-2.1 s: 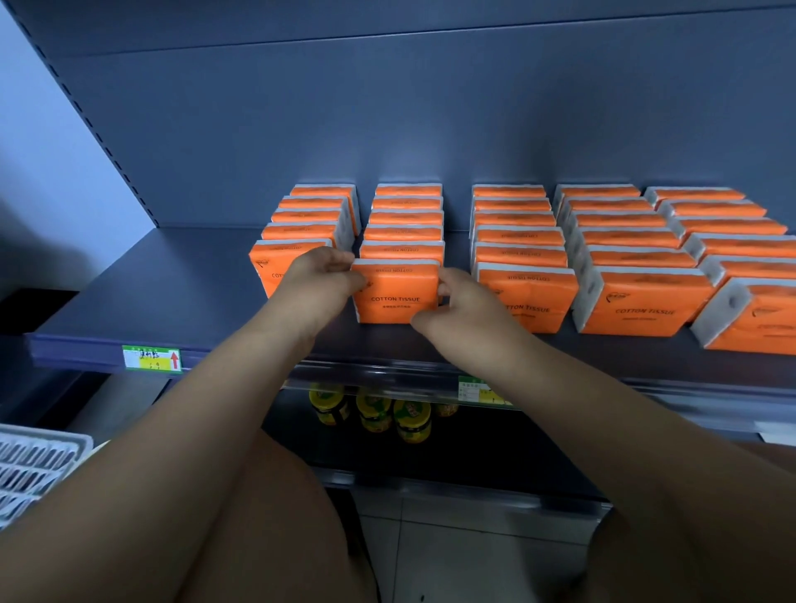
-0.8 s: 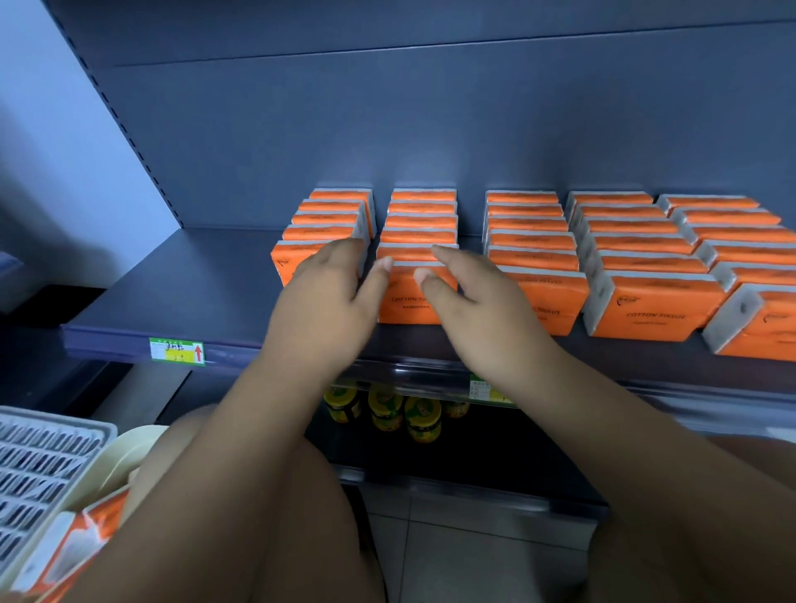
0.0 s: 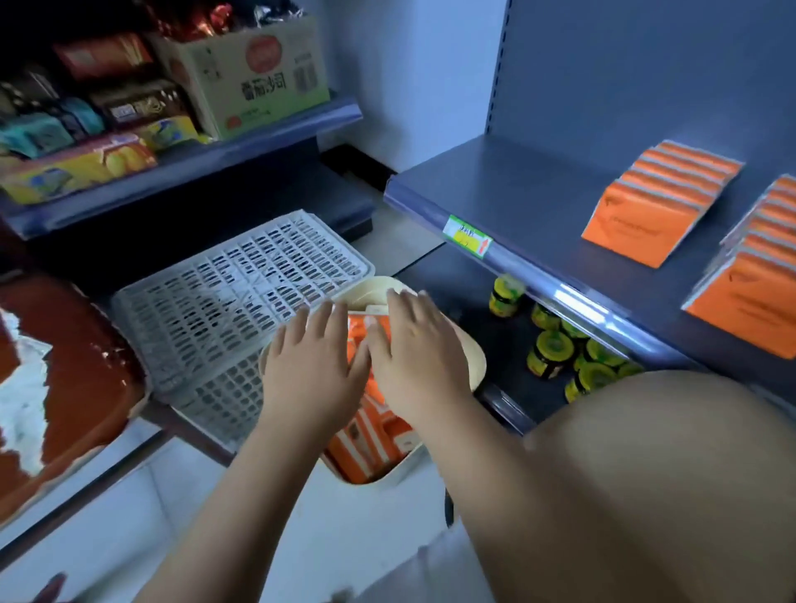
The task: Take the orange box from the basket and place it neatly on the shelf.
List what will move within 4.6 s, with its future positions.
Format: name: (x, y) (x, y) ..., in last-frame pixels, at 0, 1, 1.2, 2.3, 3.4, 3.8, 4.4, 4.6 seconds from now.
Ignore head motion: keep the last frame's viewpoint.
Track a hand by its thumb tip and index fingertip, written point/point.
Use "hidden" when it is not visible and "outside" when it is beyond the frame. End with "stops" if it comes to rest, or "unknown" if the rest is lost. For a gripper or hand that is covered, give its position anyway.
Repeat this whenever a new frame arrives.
orange tissue pack: (371, 329) (369, 329) (364, 333) (533, 187) (687, 204) (639, 235) (630, 235) (629, 235)
orange tissue pack: hidden (325, 359) (329, 361) (433, 277) (563, 169) (567, 177) (565, 191) (574, 202)
left hand: (369, 334)/(341, 307) (331, 358)/(295, 347) (335, 355)/(297, 342) (409, 280)/(398, 263) (529, 175)/(521, 150) (535, 177)/(528, 155) (534, 185)/(529, 164) (541, 197)/(543, 173)
right hand: (372, 316)/(391, 299) (385, 339)/(393, 315) (379, 342)/(373, 307) (568, 221)/(571, 186) (732, 220)/(731, 185) (684, 232)/(682, 218) (675, 254)/(676, 242) (681, 262)/(679, 241)

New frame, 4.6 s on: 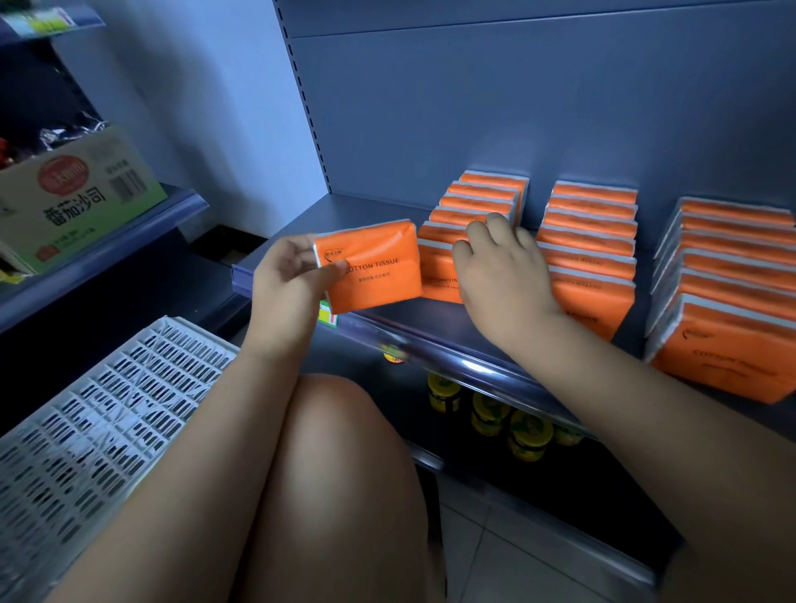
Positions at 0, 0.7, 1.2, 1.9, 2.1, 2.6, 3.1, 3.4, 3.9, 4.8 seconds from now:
orange tissue pack: (444, 272) (442, 252) stops
orange tissue pack: (368, 266) (422, 291) (429, 291) (438, 289) stops
orange tissue pack: hidden hidden hidden hidden hidden hidden hidden hidden (247, 472) (259, 450)
orange tissue pack: (332, 433) (332, 433) (332, 433) (332, 433) (332, 433) (332, 433) (332, 433) (332, 433) (332, 433) (314, 439)
left hand: (338, 268)/(330, 246) (382, 287)/(387, 260) (393, 284)/(391, 254) (404, 278)/(403, 261) (403, 280)/(403, 263) (378, 285)/(355, 246) (271, 407)/(234, 380) (245, 481)/(214, 454) (270, 506)/(244, 494) (272, 449)/(269, 454)
right hand: (494, 286)/(484, 268) (486, 290)/(471, 266) (464, 298)/(469, 269) (479, 295)/(476, 268) (480, 297)/(476, 267) (438, 275)/(451, 230) (254, 361)/(277, 290) (232, 436)/(258, 380) (316, 445)/(324, 432) (322, 438)/(327, 423)

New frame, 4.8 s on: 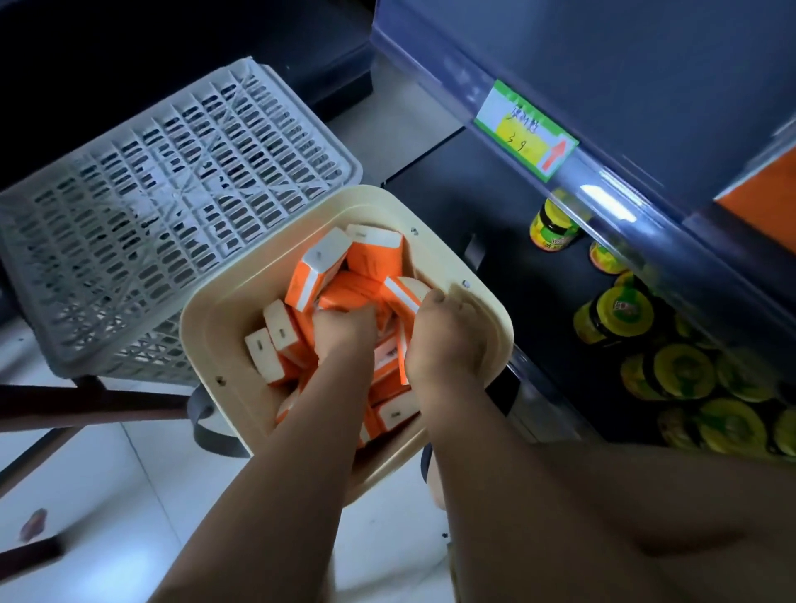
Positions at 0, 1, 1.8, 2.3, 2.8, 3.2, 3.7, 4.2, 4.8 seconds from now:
orange tissue pack: (352, 298) (429, 131) hidden outside outside outside outside outside outside
orange tissue pack: (405, 298) (626, 90) hidden hidden hidden hidden hidden hidden hidden
left hand: (365, 302)/(363, 308) (390, 208)/(407, 128) unknown
right hand: (431, 315)/(439, 297) (748, 94)/(778, 82) unknown

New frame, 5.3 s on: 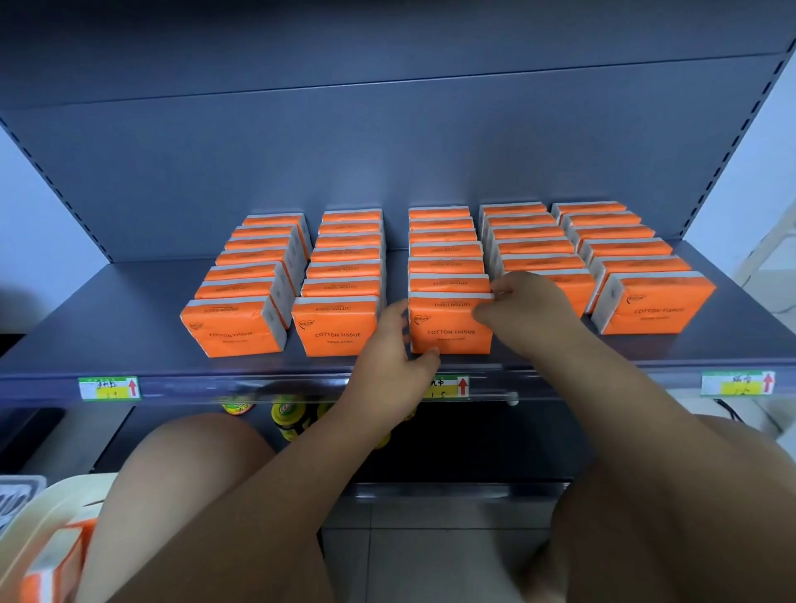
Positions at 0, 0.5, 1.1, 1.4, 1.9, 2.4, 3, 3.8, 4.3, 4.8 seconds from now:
orange tissue pack: (53, 566) (53, 566) (53, 566) (53, 566) (53, 566) (53, 566) (36, 575) outside outside (74, 354)
orange tissue pack: hidden hidden (104, 531) (104, 531) (104, 531) (104, 531) (87, 528) (85, 460) (90, 414) (176, 307)
left hand: (436, 347)/(429, 300) (427, 351)/(431, 316) (367, 294)/(345, 245) (185, 357)/(140, 314) outside outside (43, 581)/(32, 588) outside outside (79, 388)/outside
right hand: (483, 306)/(483, 310) (481, 292)/(487, 289) (395, 288)/(386, 248) (191, 338)/(193, 268) (8, 573)/(44, 508) (84, 573)/(110, 528) (93, 534)/(112, 512) (115, 453)/(112, 455) (116, 435)/(101, 427) (182, 363)/(181, 295)

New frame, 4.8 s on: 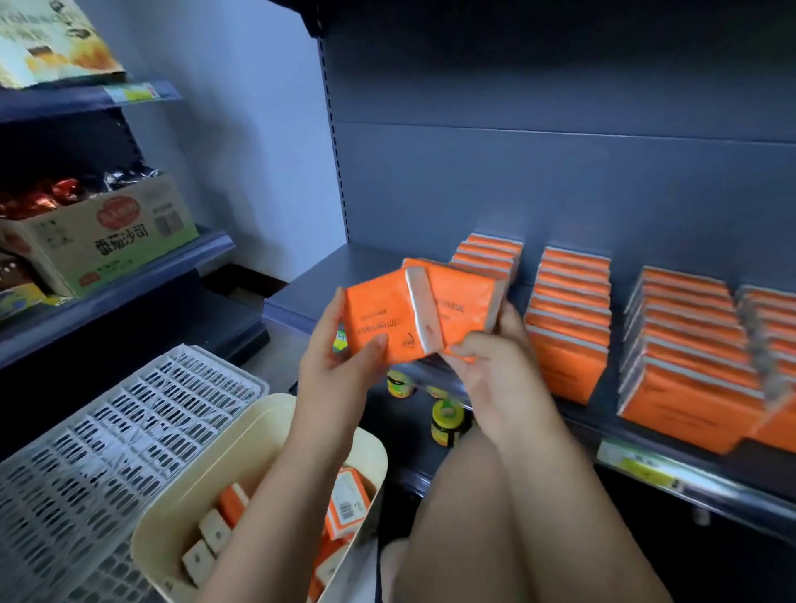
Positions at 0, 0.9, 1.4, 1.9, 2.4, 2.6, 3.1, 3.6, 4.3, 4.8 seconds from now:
orange tissue pack: (391, 317) (773, 369) outside outside outside outside stops
orange tissue pack: (458, 305) outside outside outside outside outside outside outside outside outside
left hand: (379, 342)/(344, 292) (731, 354)/(726, 329) outside outside outside outside outside outside outside outside
right hand: (455, 351)/(458, 295) outside outside outside outside outside outside outside outside outside

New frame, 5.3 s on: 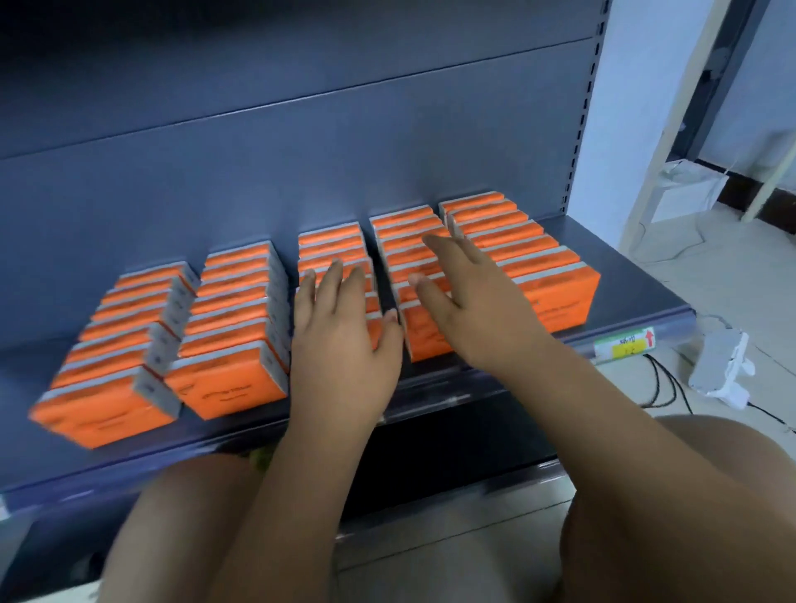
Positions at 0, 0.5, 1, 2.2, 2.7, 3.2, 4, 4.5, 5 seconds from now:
orange tissue pack: hidden hidden hidden outside outside outside outside outside (311, 294)
orange tissue pack: hidden hidden outside outside outside outside outside (77, 408) (426, 274)
left hand: (384, 313)/(354, 272) (63, 515)/outside outside outside outside outside outside outside (298, 308)/(288, 275)
right hand: (416, 279)/(428, 241) (111, 438)/(133, 370) outside outside outside outside outside (73, 430)/(65, 392) (434, 301)/(433, 256)

